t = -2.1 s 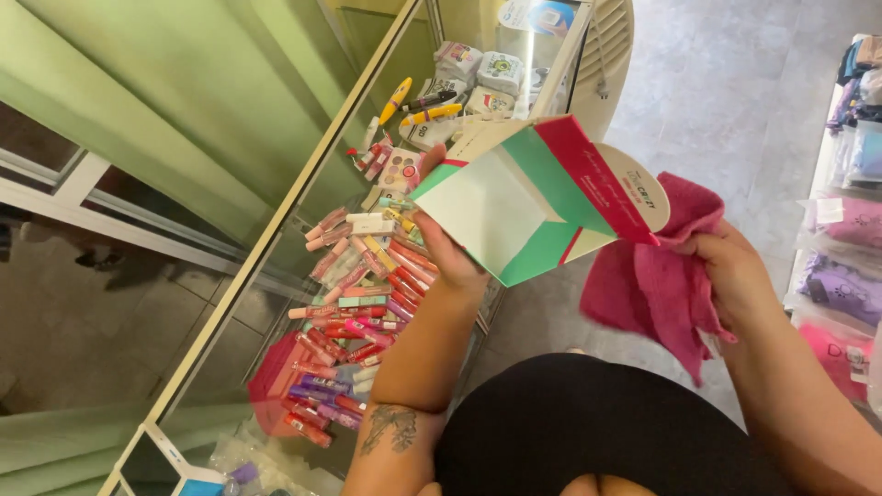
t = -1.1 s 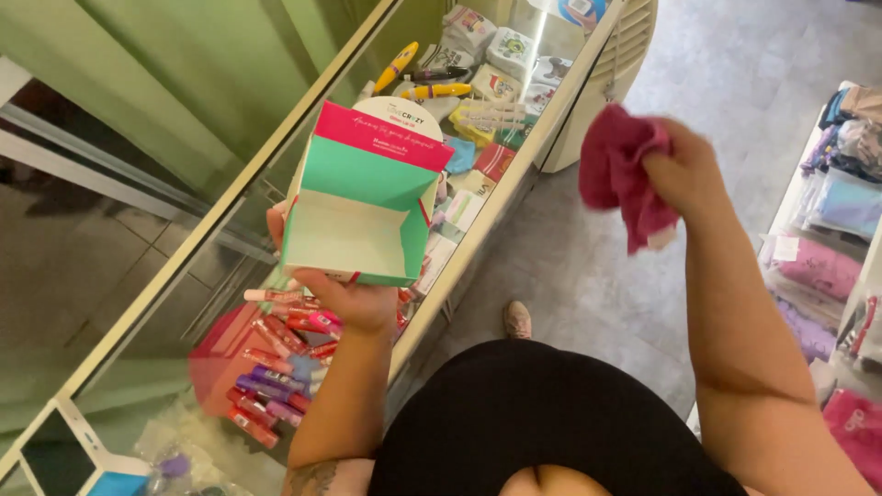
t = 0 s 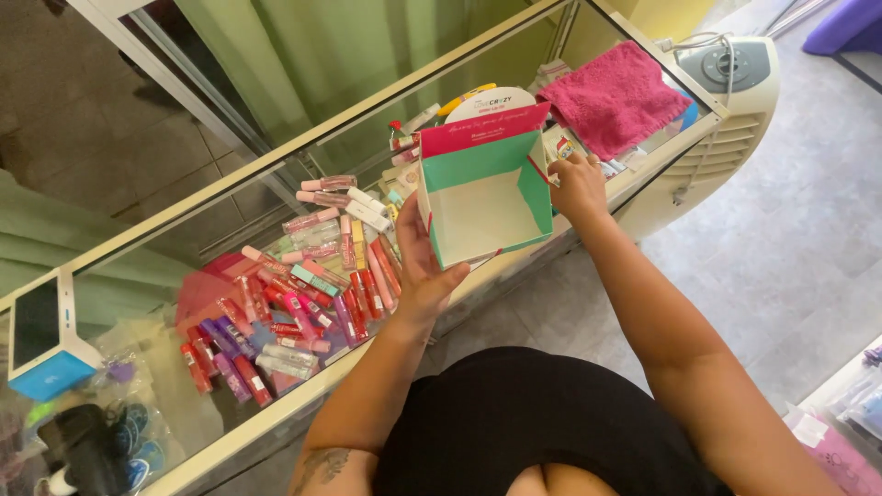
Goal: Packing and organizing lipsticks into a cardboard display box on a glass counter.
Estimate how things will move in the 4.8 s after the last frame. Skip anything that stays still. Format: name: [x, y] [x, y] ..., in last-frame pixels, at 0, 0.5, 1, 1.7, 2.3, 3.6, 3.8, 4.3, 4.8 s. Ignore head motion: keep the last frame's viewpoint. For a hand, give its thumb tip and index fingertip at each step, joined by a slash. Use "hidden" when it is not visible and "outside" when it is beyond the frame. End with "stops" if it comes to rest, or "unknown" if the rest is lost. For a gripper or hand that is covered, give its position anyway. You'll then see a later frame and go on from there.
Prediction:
green and pink cardboard display box: [485, 182] [485, 195] [497, 262] [463, 299] [472, 283] hidden hidden [529, 268] [535, 201]
white grid divider insert: [556, 171] [585, 166] [469, 292] [441, 328] [393, 335] hidden hidden hidden [537, 227]
left hand: [467, 266]/[422, 189] [448, 277]/[419, 186] [455, 327]/[443, 223] [430, 356]/[426, 253] [420, 347]/[426, 246] outside outside outside [289, 385]/[290, 354]
right hand: [546, 185]/[551, 175] [606, 175]/[608, 168] [545, 296]/[546, 287] [507, 328]/[501, 313] [386, 385]/[413, 299] [385, 344]/[408, 276] [380, 325]/[406, 262] [552, 332]/[605, 278] [553, 246]/[587, 200]

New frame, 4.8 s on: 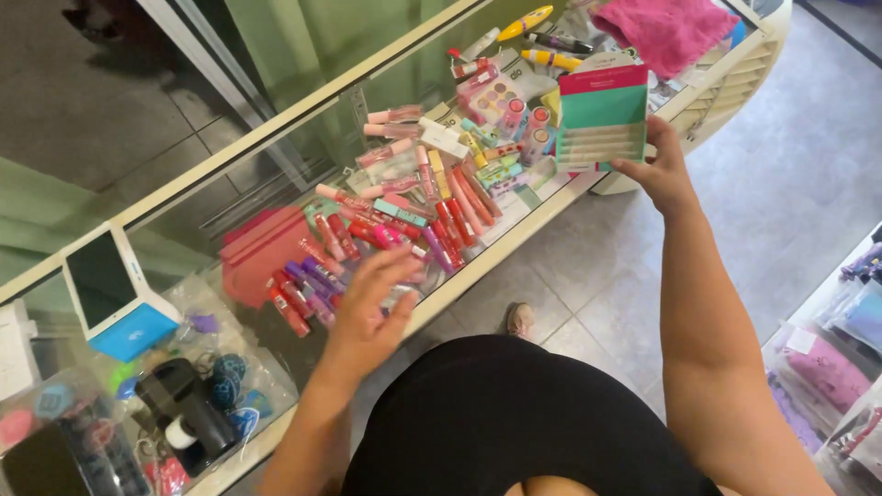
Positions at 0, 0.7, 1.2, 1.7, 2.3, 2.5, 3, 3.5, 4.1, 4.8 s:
green and pink cardboard display box: [602, 117] [594, 100] stops
white grid divider insert: [601, 145] [589, 118] stops
hot pink lip gloss tube: [391, 241] [391, 241] [391, 241] [386, 241] [383, 230] [410, 223] [487, 186] [615, 100] [590, 90] [584, 82]
left hand: [415, 295]/[416, 263] [528, 268]/[528, 245] [444, 266]/[438, 267] [402, 244]/[380, 261] [391, 232]/[389, 249] [404, 227]/[412, 227] [480, 194]/[502, 206] [523, 201]/[534, 198] [526, 198]/[535, 196] [520, 203]/[528, 201]
right hand: [613, 166]/[644, 117] [613, 151]/[623, 81] [591, 191]/[595, 180] [562, 201]/[564, 193] [503, 212]/[500, 199] [468, 219]/[448, 195] [494, 172]/[482, 155] [624, 100]/[636, 78] [589, 99]/[600, 80] [580, 99]/[581, 80]

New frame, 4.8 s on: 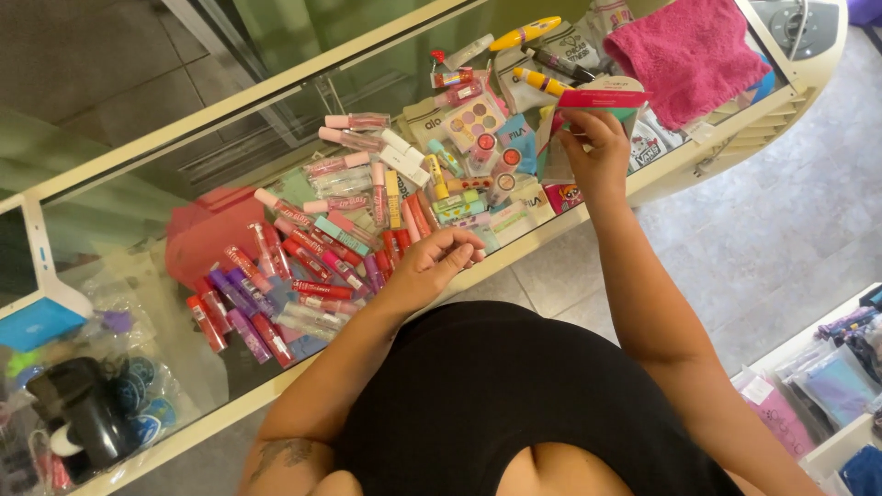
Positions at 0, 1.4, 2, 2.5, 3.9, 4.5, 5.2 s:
hot pink lip gloss tube: [342, 269] [342, 269] [342, 269] [342, 269] [325, 260] [327, 265] [419, 240]
left hand: [468, 250]/[479, 248] [214, 349]/[203, 352] [288, 329]/[272, 336] [365, 306]/[318, 277] [361, 298]/[352, 275] [359, 301]/[362, 282] [380, 245]/[385, 231]
right hand: [563, 134]/[567, 114] [494, 234]/[492, 235] [495, 236]/[491, 235] [506, 244]/[504, 242] [505, 233]/[502, 232] [510, 236]/[507, 233] [443, 266]/[440, 226]

